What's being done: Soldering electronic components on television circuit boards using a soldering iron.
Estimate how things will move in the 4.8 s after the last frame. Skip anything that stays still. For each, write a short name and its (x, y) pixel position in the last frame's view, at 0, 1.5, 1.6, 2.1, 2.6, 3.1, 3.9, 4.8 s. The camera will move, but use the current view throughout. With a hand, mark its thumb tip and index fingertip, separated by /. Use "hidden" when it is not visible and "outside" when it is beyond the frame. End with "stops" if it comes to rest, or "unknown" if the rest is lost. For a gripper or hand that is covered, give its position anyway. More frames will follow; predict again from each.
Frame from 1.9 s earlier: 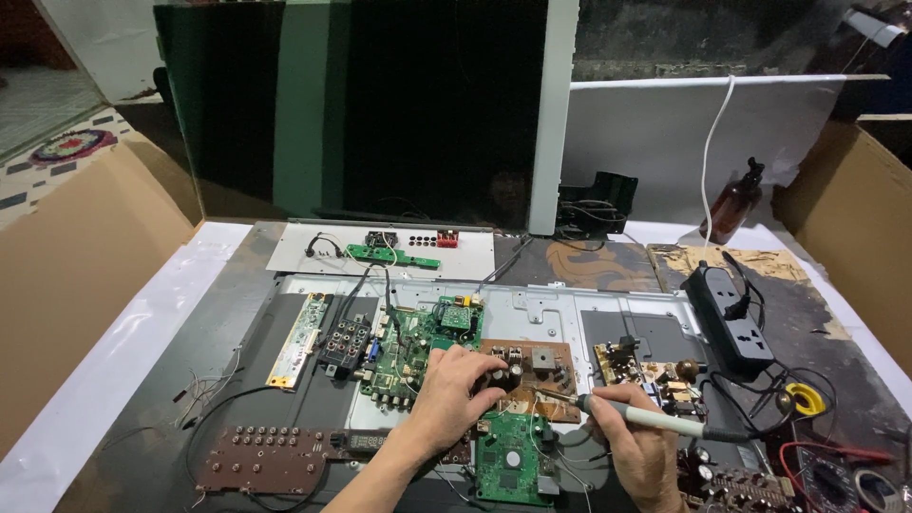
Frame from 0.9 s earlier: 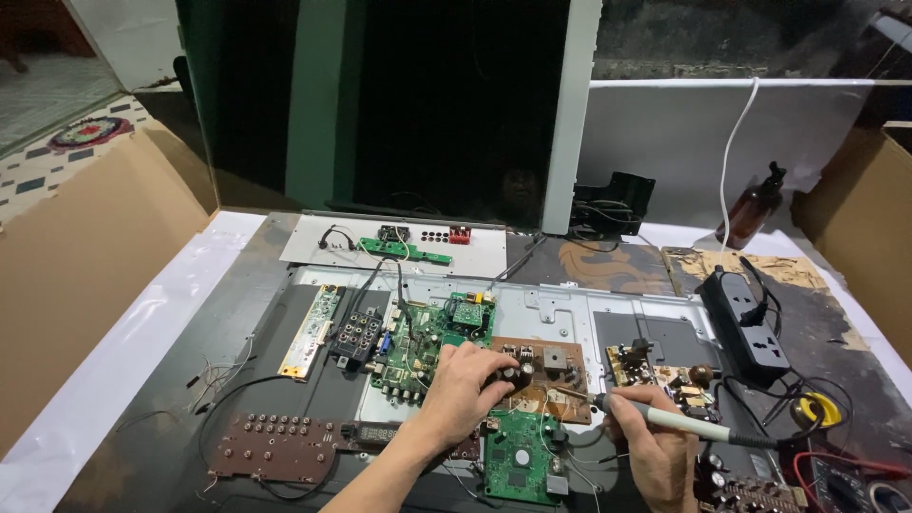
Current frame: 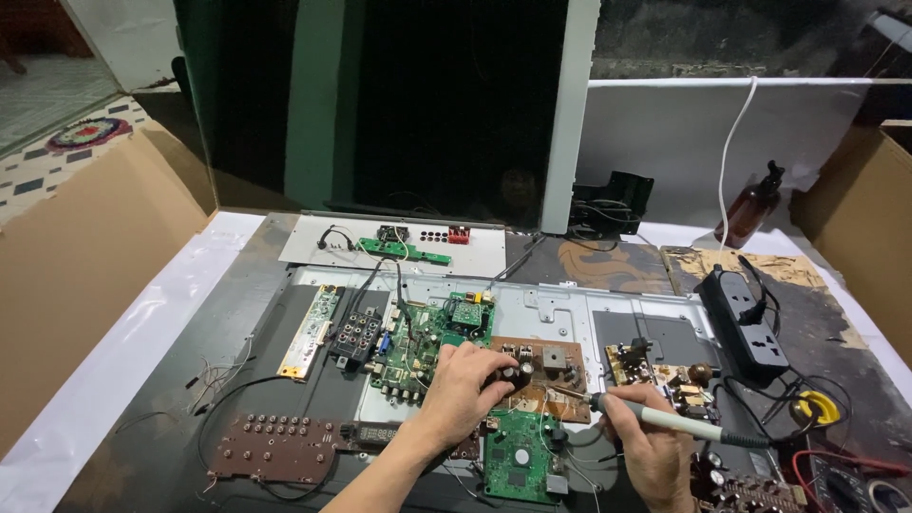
soldering iron with white handle: (650, 415) (643, 419) (644, 419) (633, 417) stops
right hand: (610, 401)/(603, 399) (606, 404)/(600, 402) (605, 405)/(597, 402) (592, 406)/(585, 403) stops

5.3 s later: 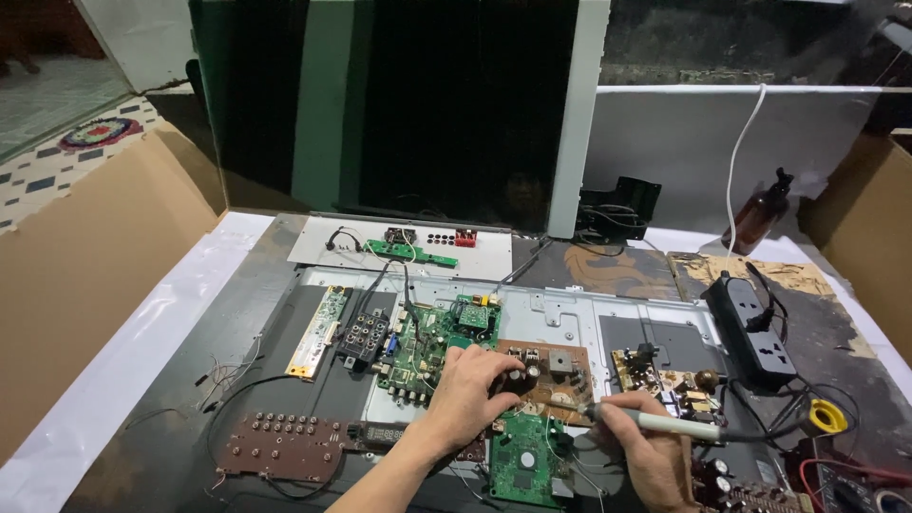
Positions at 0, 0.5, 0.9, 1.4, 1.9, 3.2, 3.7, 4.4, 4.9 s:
left hand: (518, 402)/(522, 371) (519, 398)/(522, 368) (517, 397)/(522, 370) (519, 398)/(522, 371) (520, 393)/(522, 369) (527, 389)/(514, 367) outside/(537, 441) (555, 462)/(520, 410) (525, 387)/(524, 367)
right hand: (604, 407)/(599, 405) (620, 400)/(611, 397) (623, 400)/(615, 399) (608, 411)/(605, 410) (601, 413)/(600, 413) (623, 403)/(615, 407) stops

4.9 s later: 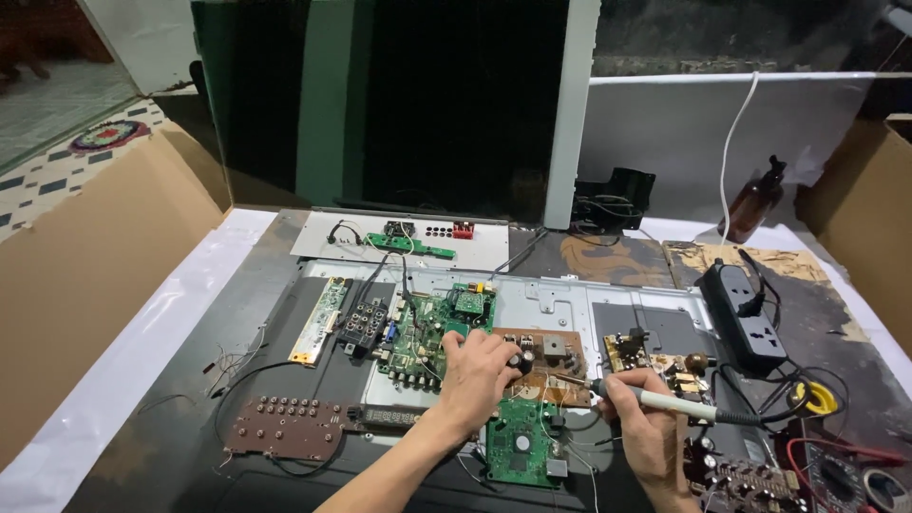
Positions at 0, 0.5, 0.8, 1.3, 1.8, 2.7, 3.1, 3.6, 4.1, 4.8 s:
soldering iron with white handle: (648, 399) (650, 399) (647, 400) (615, 430) (636, 413) (633, 416) (639, 413) (640, 412) (641, 409) (672, 403)
right hand: (613, 381)/(607, 386) (614, 382)/(608, 384) (610, 383)/(603, 389) (582, 404)/(581, 409) (597, 393)/(596, 392) (596, 395)/(597, 398) (601, 391)/(600, 392) (603, 391)/(599, 391) (606, 389)/(602, 392) (640, 379)/(636, 383)

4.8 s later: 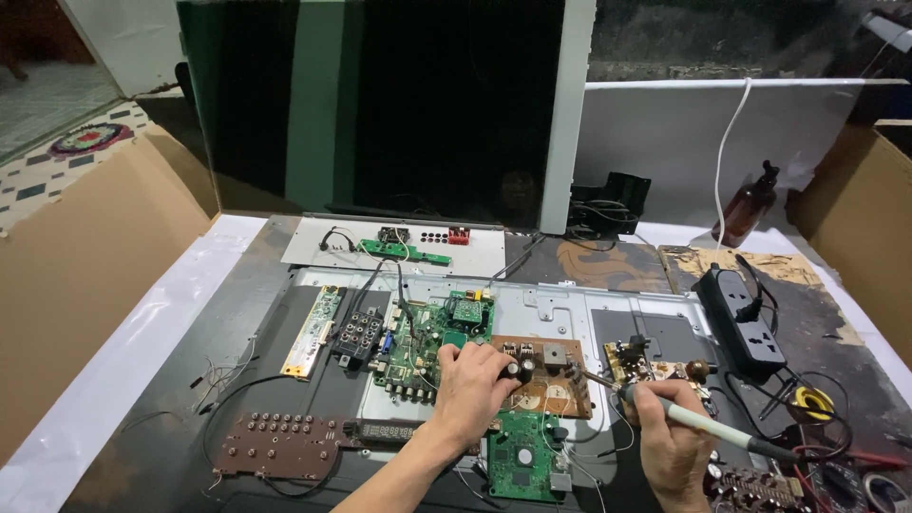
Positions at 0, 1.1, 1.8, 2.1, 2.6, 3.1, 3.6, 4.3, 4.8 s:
soldering iron with white handle: (674, 412) (658, 412) (654, 409) (650, 411) (647, 413) (645, 415) (653, 415) (634, 417) (631, 417)
right hand: (642, 388)/(637, 392) (622, 394)/(615, 402) (617, 394)/(609, 396) (611, 395)/(605, 402) (609, 397)/(603, 400) (608, 397)/(602, 401) (615, 396)/(606, 402) (596, 402)/(591, 406) (593, 403)/(588, 404)

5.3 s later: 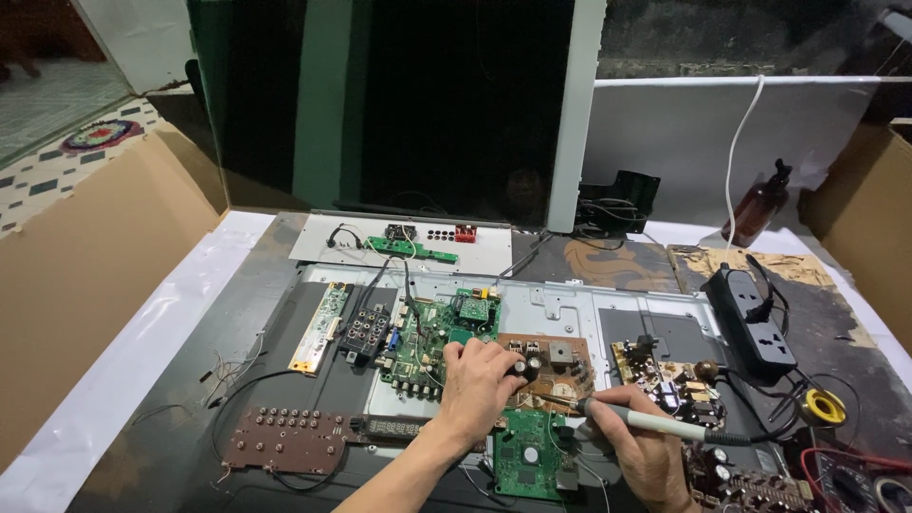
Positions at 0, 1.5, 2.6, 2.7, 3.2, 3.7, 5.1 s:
soldering iron with white handle: (636, 418) (636, 417) (639, 421) (637, 420) (635, 422) (637, 418) (655, 409)
right hand: (596, 406)/(591, 406) (598, 403)/(593, 407) (600, 406)/(595, 406) (596, 407)/(592, 403) (595, 406)/(592, 406) (599, 405)/(593, 405) (619, 393)/(611, 388)

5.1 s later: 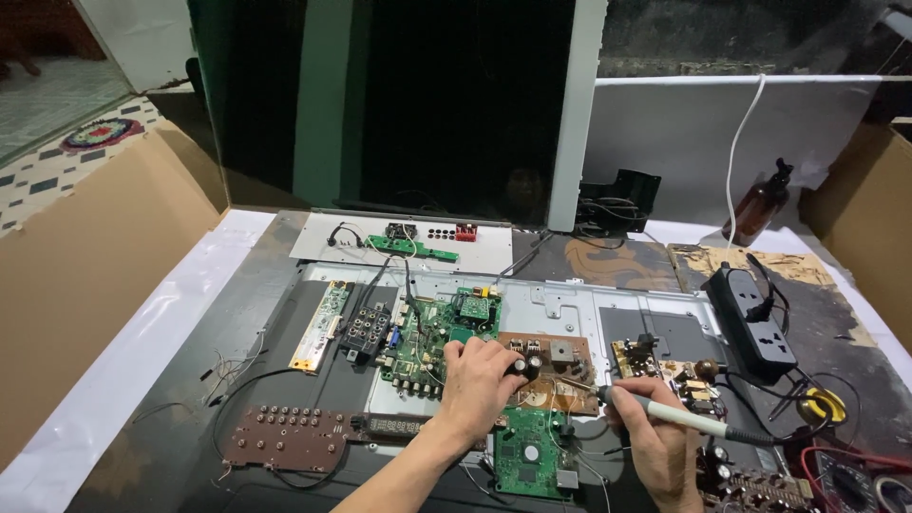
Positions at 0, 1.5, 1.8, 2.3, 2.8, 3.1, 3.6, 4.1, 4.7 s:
soldering iron with white handle: (656, 409) (656, 411) (650, 412) (654, 411) (637, 414) stops
right hand: (619, 392)/(611, 388) (618, 394)/(611, 396) (614, 395)/(607, 395) (617, 394)/(610, 396) (598, 402)/(593, 397) stops

